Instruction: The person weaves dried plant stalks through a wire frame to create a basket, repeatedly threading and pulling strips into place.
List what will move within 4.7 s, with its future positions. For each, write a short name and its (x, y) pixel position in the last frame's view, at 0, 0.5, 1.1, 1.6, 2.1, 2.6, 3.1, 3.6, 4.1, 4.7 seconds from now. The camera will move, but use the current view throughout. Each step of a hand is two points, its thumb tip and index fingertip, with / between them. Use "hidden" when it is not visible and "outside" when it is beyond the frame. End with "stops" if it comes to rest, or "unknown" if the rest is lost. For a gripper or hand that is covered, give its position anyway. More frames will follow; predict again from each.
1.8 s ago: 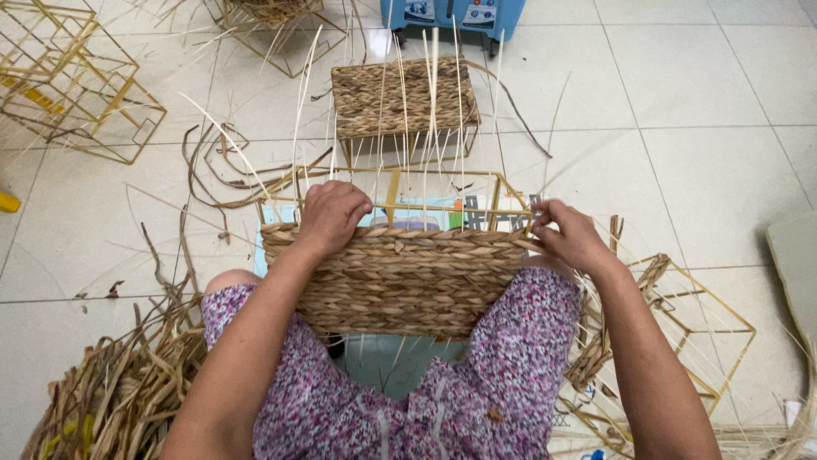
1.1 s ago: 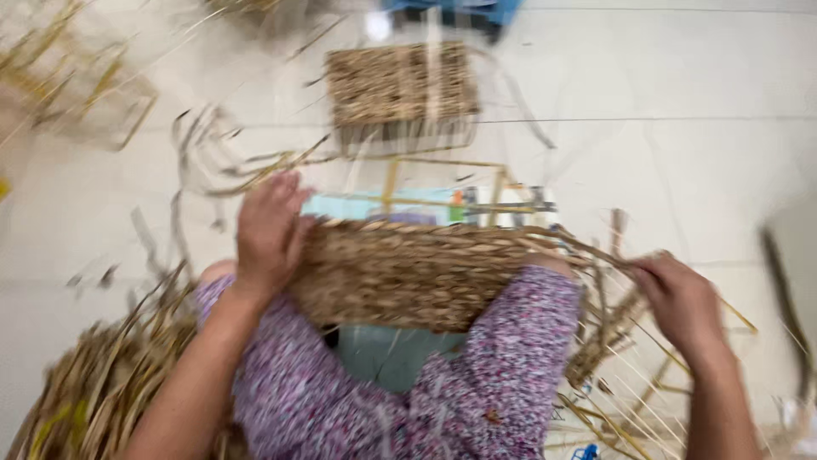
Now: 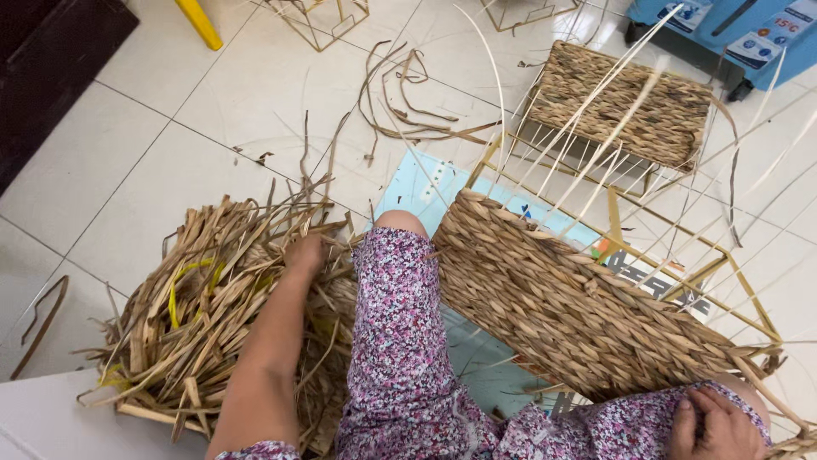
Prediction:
partly woven basket on gold wire frame: (587, 287) (587, 287) (587, 287) (587, 287) (587, 287) (572, 269) (574, 268) (568, 264) (568, 259) (569, 252)
dried brown plant stalk: (772, 396) (772, 396) (772, 396) (772, 396) (772, 396) (732, 357) (736, 352) (623, 363) (628, 365) (614, 353)
left hand: (321, 245)/(320, 248) (336, 242)/(338, 243) (400, 227)/(407, 228) (653, 230)/(668, 179) outside outside/(809, 325) (782, 339)/(779, 326) (756, 341)/(781, 327) (768, 345)/(790, 326) (775, 320)/(784, 320)
right hand: (686, 403)/(692, 400) (679, 393)/(685, 390) (510, 308)/(502, 293) (637, 361)/(628, 348) outside (790, 356)/(793, 334) (812, 393)/(806, 400) (776, 371)/(788, 352) (768, 342)/(774, 339) (761, 326)/(758, 319)

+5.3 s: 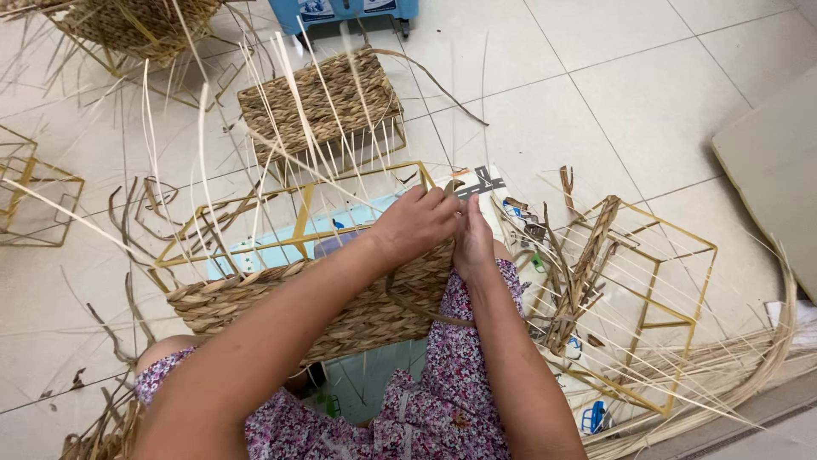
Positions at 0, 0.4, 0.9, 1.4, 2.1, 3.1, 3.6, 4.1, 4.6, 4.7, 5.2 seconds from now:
partly woven basket on gold wire frame: (300, 275) (304, 273) (351, 300) (341, 286) (318, 288) (308, 290) (309, 297) (310, 293) (303, 290) (307, 284) (338, 300)
dried brown plant stalk: (402, 302) (419, 313) (404, 301) (402, 294) (429, 268) (440, 322) (474, 296) (431, 272) (426, 280) (426, 283) (438, 288)
left hand: (441, 228)/(451, 219) (440, 234)/(443, 212) (437, 233)/(439, 222) (403, 228)/(411, 238) (405, 376)/(392, 361) (413, 234)/(414, 230) (425, 234)/(430, 228) (362, 257)/(317, 222) (335, 249)/(350, 250) (316, 275)/(331, 271) (313, 328)/(317, 315)
right hand: (476, 197)/(446, 203) (460, 198)/(452, 200) (456, 202)/(440, 204) (459, 213)/(445, 221) (455, 233)/(449, 221) (448, 238)/(444, 224) (442, 234)/(441, 229) (433, 224)/(439, 227) (433, 223)/(431, 218) (434, 222)/(433, 219) (442, 230)/(440, 221)

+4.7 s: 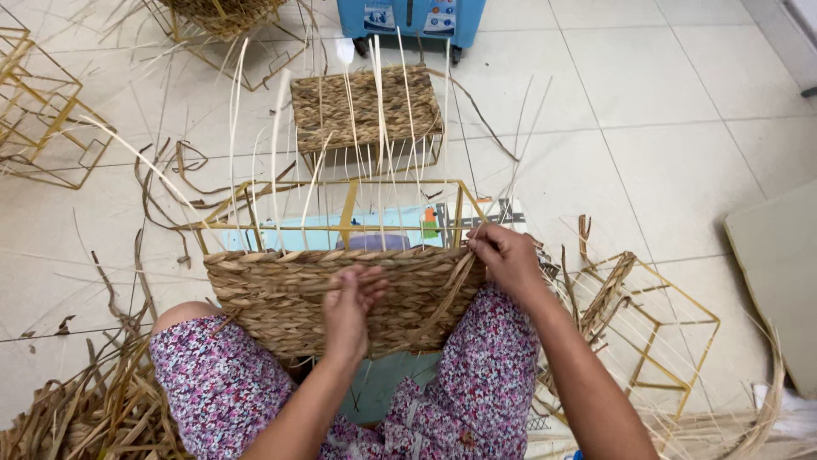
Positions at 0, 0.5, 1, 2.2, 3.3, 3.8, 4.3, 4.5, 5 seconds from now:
partly woven basket on gold wire frame: (338, 275) (364, 295) (378, 292) (352, 287) (352, 287) (352, 287) (350, 286) stops
dried brown plant stalk: (447, 296) (455, 304) (470, 298) (486, 271) (486, 271) (486, 271) (465, 287) (463, 295) hidden
long flat dried plant stalk: hidden hidden hidden (102, 440) (191, 327) (296, 361) (360, 293) (364, 292) (371, 283)
left hand: (355, 267)/(369, 266) (342, 317)/(347, 306) (114, 443)/(110, 443) (96, 458)/(101, 457) (44, 363)/(40, 354) (390, 313)/(384, 293) (446, 266)/(454, 262) (458, 256)/(459, 255) (468, 281)/(465, 258)
right hand: (474, 240)/(473, 237) (478, 249)/(477, 241) (490, 246)/(492, 245) outside (368, 298)/(344, 286) (409, 304)/(410, 296) (486, 245)/(483, 232) (478, 262)/(476, 255) (474, 236)/(476, 236)

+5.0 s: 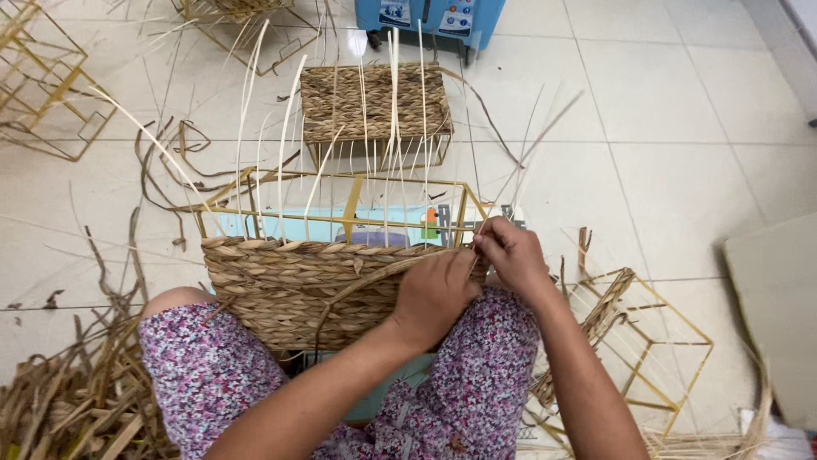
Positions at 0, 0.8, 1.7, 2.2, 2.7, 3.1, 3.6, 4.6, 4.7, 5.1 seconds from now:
long flat dried plant stalk: (370, 277) (382, 268) (388, 290) (329, 293) (329, 295) (342, 326) (368, 280) (317, 279) (395, 300) (374, 305)
left hand: (468, 284)/(467, 261) (353, 234)/(360, 231) (444, 275)/(453, 273) (430, 257)/(430, 254) (426, 287)/(435, 256) (407, 260)/(411, 250) (336, 234)/(325, 220) (413, 269)/(409, 233) (390, 257)/(386, 239) (295, 267)/(296, 264)
right hand: (477, 239)/(480, 239) (454, 253)/(459, 246) (443, 254)/(455, 247) (454, 239)/(451, 230) (453, 238)/(450, 232) (453, 242)/(462, 239) (441, 253)/(443, 250) (433, 252)/(429, 250) (428, 256)/(426, 249) (427, 243)/(426, 236)

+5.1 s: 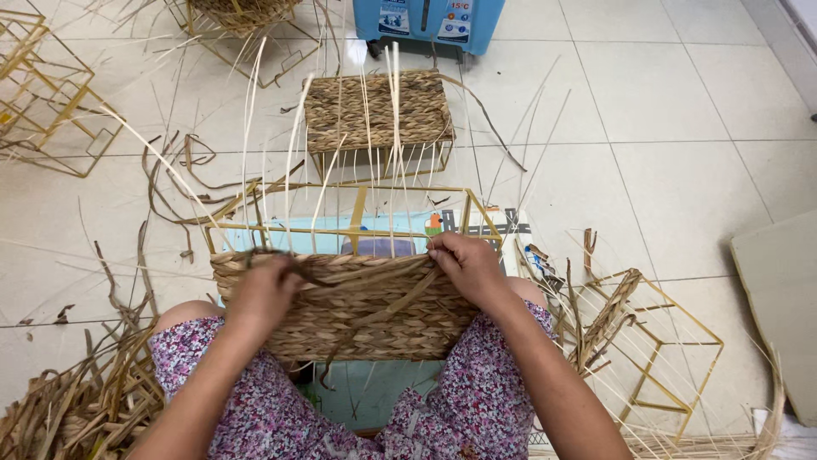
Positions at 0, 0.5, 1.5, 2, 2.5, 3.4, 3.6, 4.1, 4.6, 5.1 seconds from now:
partly woven basket on gold wire frame: (351, 289) (348, 289) (361, 290) (358, 288) (363, 288) (365, 287) (368, 281) (363, 289) stops
long flat dried plant stalk: (383, 313) (348, 284) (361, 280) (338, 286) (298, 242) (341, 236) (329, 245) (334, 261) (287, 312) (356, 256)
left hand: (304, 278)/(305, 275) (408, 292)/(408, 279) (345, 254)/(343, 239) (394, 230)/(401, 242) (382, 267)/(384, 250) (314, 245)/(310, 228) (372, 297)/(377, 274) (385, 256)/(394, 236) (380, 302)/(396, 282) (351, 271)/(348, 267)
right hand: (433, 251)/(432, 243) (434, 250)/(439, 246) (416, 256)/(422, 249) (426, 266)/(425, 254) (415, 259)/(409, 250) (401, 250)/(405, 248) (401, 251)/(410, 250) (408, 257)/(414, 251) (402, 252)/(406, 248) (402, 246)/(405, 243)

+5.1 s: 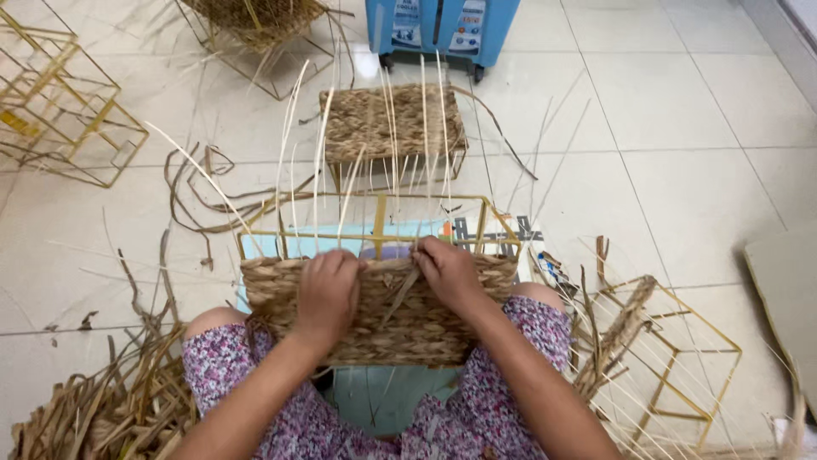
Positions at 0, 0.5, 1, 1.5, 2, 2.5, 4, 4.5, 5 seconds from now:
long flat dried plant stalk: (370, 263) (387, 258) (366, 241) (344, 230) (333, 238) (304, 249) (327, 248) (360, 285) (373, 309)
left hand: (366, 278)/(363, 274) (362, 264)/(361, 263) (349, 279)/(352, 267) (395, 249)/(395, 232) (378, 309)/(391, 285) (363, 296)/(355, 283) (369, 285)/(367, 268) (387, 269)/(391, 260) (390, 261)/(379, 250)
right hand: (415, 254)/(418, 250) (413, 256)/(415, 251) (399, 261)/(404, 256) (413, 270)/(412, 263) (399, 263)/(405, 262) (399, 258)/(397, 250) (388, 263)/(394, 261) (394, 267)/(395, 254) (399, 262)/(399, 255)

